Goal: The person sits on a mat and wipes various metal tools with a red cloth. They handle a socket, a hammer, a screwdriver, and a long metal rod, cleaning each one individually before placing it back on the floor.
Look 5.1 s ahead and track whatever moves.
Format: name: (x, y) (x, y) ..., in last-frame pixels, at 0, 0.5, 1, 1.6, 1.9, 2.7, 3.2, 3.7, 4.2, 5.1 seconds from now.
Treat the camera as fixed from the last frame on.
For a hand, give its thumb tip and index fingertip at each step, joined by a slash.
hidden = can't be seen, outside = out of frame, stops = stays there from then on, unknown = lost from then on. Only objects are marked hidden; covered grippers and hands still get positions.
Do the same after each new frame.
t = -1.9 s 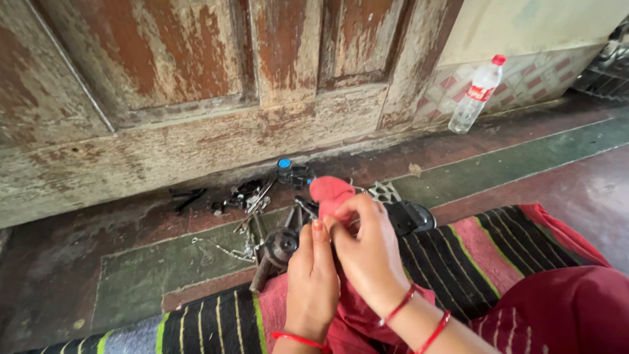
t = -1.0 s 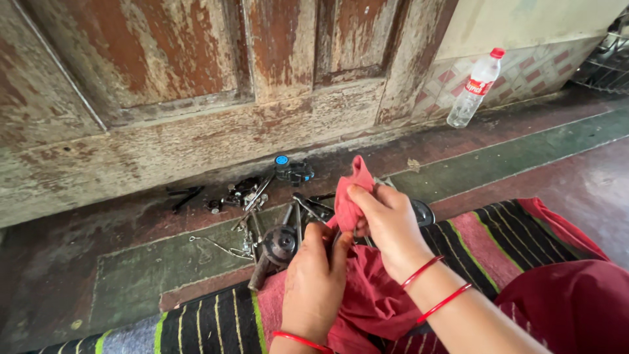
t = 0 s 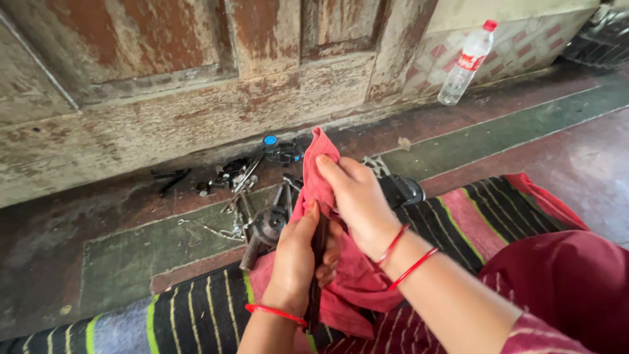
red cloth: (349, 261) (342, 254) (352, 272) (335, 250) (362, 258) (312, 275) (379, 265) (325, 290) (341, 268) (360, 247)
dark red metal bar: (319, 241) (320, 217) (323, 243) (317, 217) (281, 193) (268, 216) (290, 227) (286, 194) (300, 202) (325, 216)
left hand: (309, 204)/(336, 234) (325, 219)/(327, 233) (310, 210)/(342, 233) (303, 212)/(322, 231) (223, 235)/(254, 246) (243, 206)/(252, 200) (252, 200)/(293, 204) (282, 197)/(299, 208) (300, 199)/(313, 196) (313, 211)/(323, 213)
right hand: (323, 161)/(320, 181) (327, 164)/(329, 181) (324, 190)/(323, 206) (322, 172)/(318, 185) (272, 233)/(276, 232) (310, 265)/(298, 234) (291, 224)/(279, 206) (299, 226)/(295, 209) (309, 185)/(309, 179) (331, 138)/(339, 136)

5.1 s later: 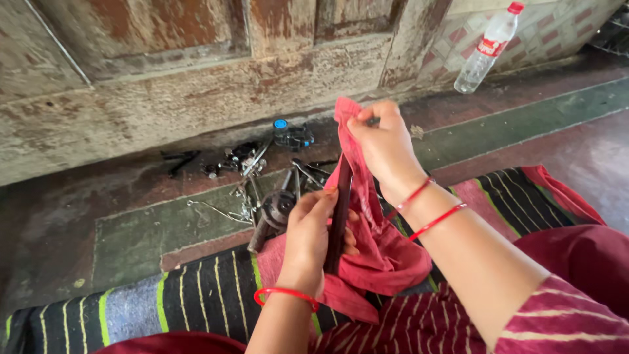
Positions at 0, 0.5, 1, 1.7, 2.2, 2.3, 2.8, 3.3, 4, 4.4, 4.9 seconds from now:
red cloth: (374, 231) (357, 282) (379, 248) (372, 244) (382, 232) (392, 227) (404, 217) (403, 225) (395, 221) (367, 243) (375, 243)
dark red metal bar: (341, 197) (314, 194) (283, 202) (295, 189) (315, 162) (326, 170) stops
long silver metal rod: (353, 170) (353, 170) (353, 170) (353, 170) (353, 170) (365, 175) (352, 159) (319, 159) (330, 197) (339, 188) (344, 182)
left hand: (329, 192)/(338, 195) (300, 201)/(309, 209) (270, 199)/(266, 198) (300, 214)/(290, 183) (339, 191)/(336, 174) (360, 177)/(357, 169) (377, 181)/(360, 185) (333, 177)/(328, 183) (320, 205)/(331, 209) (324, 194)/(338, 197) (329, 195)/(336, 197)
right hand: (350, 118)/(359, 117) (313, 194)/(320, 188) (320, 259)/(320, 248) (419, 209)/(420, 210) (401, 188)/(389, 177) (412, 176)/(396, 166) (412, 172)/(396, 166) (419, 185)/(408, 180) (421, 167)/(411, 156) (364, 205)/(353, 190) (367, 198)/(358, 191)

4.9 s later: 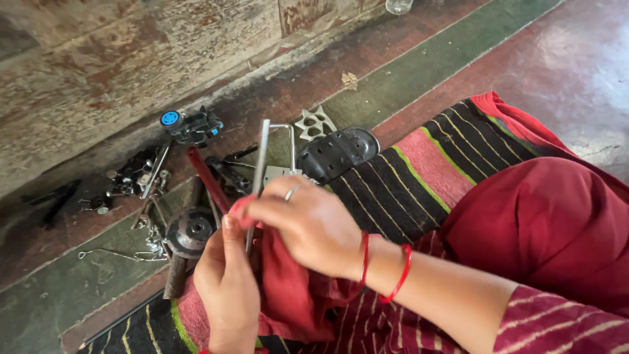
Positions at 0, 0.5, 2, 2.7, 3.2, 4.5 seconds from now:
red cloth: (290, 285) (297, 260) (299, 258) (310, 232) (306, 234) (291, 262)
long silver metal rod: (258, 187) (275, 201) (274, 196) (281, 192) (280, 194) (278, 211)
left hand: (227, 222)/(245, 214) (257, 230)/(261, 240) (272, 231)/(261, 223) (265, 226)/(264, 223) (271, 228)/(266, 224) (257, 227)/(262, 221)
right hand: (272, 218)/(251, 219) (295, 184)/(271, 174) (290, 180)/(265, 171) (317, 147)/(300, 127) (313, 147)/(295, 128) (286, 188)/(267, 173)

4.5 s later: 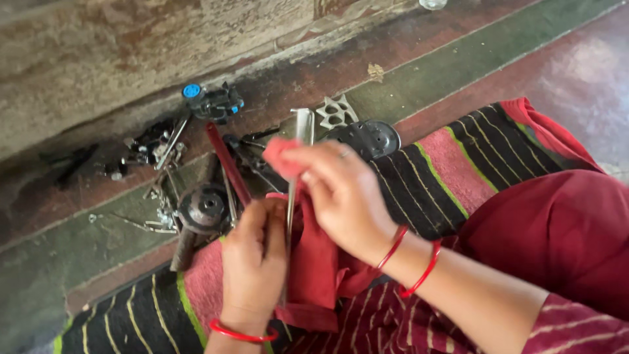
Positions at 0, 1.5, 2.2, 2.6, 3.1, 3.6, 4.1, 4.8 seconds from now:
red cloth: (314, 251) (320, 240) (323, 229) (311, 227) (309, 273) (339, 250) (391, 311) (287, 316)
long silver metal rod: (292, 197) (298, 170) (303, 175) (297, 177) (286, 171) (260, 174) (239, 183) (262, 183)
left hand: (275, 212)/(280, 206) (300, 217)/(292, 186) (280, 207)/(289, 236) (275, 213)/(284, 237) (262, 208)/(291, 229) (265, 222)/(265, 199) (243, 251)/(259, 225) (247, 244)/(272, 215)
right hand: (311, 172)/(292, 155) (312, 158)/(299, 143) (332, 132)/(318, 108) (331, 135)/(316, 113) (297, 198)/(272, 185) (376, 122)/(377, 91) (239, 292)/(229, 264) (258, 228)/(253, 213)

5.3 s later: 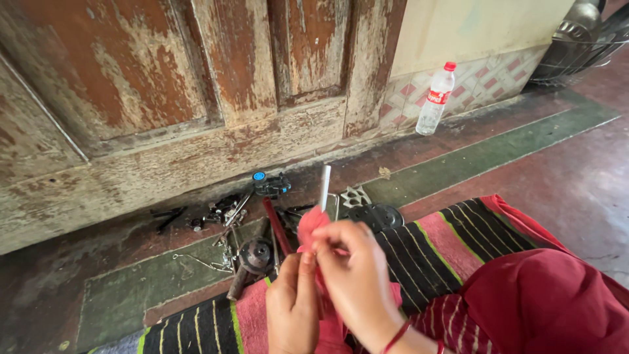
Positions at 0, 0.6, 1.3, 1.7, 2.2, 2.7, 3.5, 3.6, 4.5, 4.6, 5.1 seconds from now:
red cloth: (324, 295) (322, 317) (330, 294) (332, 276) (346, 272) (348, 275) (348, 284) (350, 289) (365, 309) (323, 329) (321, 336)
long silver metal rod: (319, 226) (310, 228) (314, 230) (318, 233) (333, 248) (323, 260) (287, 240) (280, 239) (294, 262) (301, 261) (296, 253)
left hand: (308, 257)/(321, 268) (300, 256)/(313, 269) (303, 256)/(316, 266) (308, 253)/(315, 260) (321, 263)/(343, 276) (309, 260)/(341, 271) (250, 261)/(282, 259) (276, 255)/(294, 250) (267, 243)/(298, 249) (277, 249)/(302, 248) (276, 246)/(304, 255)
right hand: (321, 243)/(320, 237) (310, 253)/(312, 247) (310, 230)/(321, 212) (319, 214)/(325, 202) (342, 183)/(341, 186) (342, 191)/(343, 189) (287, 297)/(283, 287) (298, 304)/(291, 288) (298, 266)/(289, 251) (300, 242)/(303, 228) (299, 259)/(299, 254)

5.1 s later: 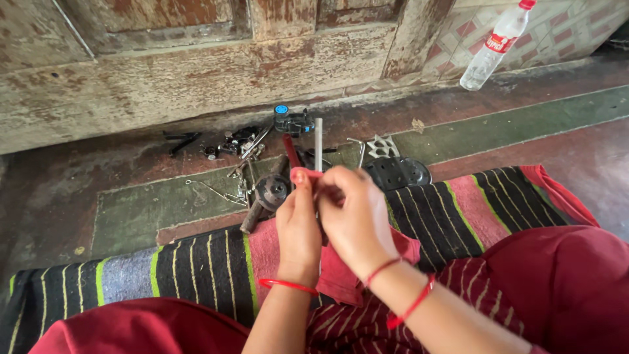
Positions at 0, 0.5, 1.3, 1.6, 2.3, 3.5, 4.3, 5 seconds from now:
red cloth: (339, 270) (344, 261) (370, 206) (351, 217) (358, 219) (343, 243) (372, 205) (348, 236)
long silver metal rod: (318, 187) (325, 181) (349, 200) (340, 189) (351, 181) (296, 194) (355, 173) (336, 187)
left hand: (298, 176)/(326, 191) (308, 177)/(328, 196) (358, 208)/(346, 188) (338, 196)/(347, 190) (337, 197)/(345, 210) (261, 176)/(266, 171) (335, 192)/(345, 204) (322, 183)/(329, 203)
right hand: (323, 192)/(324, 187) (328, 183)/(332, 181) (360, 114)/(370, 111) (348, 163)/(344, 164) (375, 140)/(360, 150) (352, 216)/(355, 217) (418, 101)/(420, 102) (345, 162)/(345, 163)

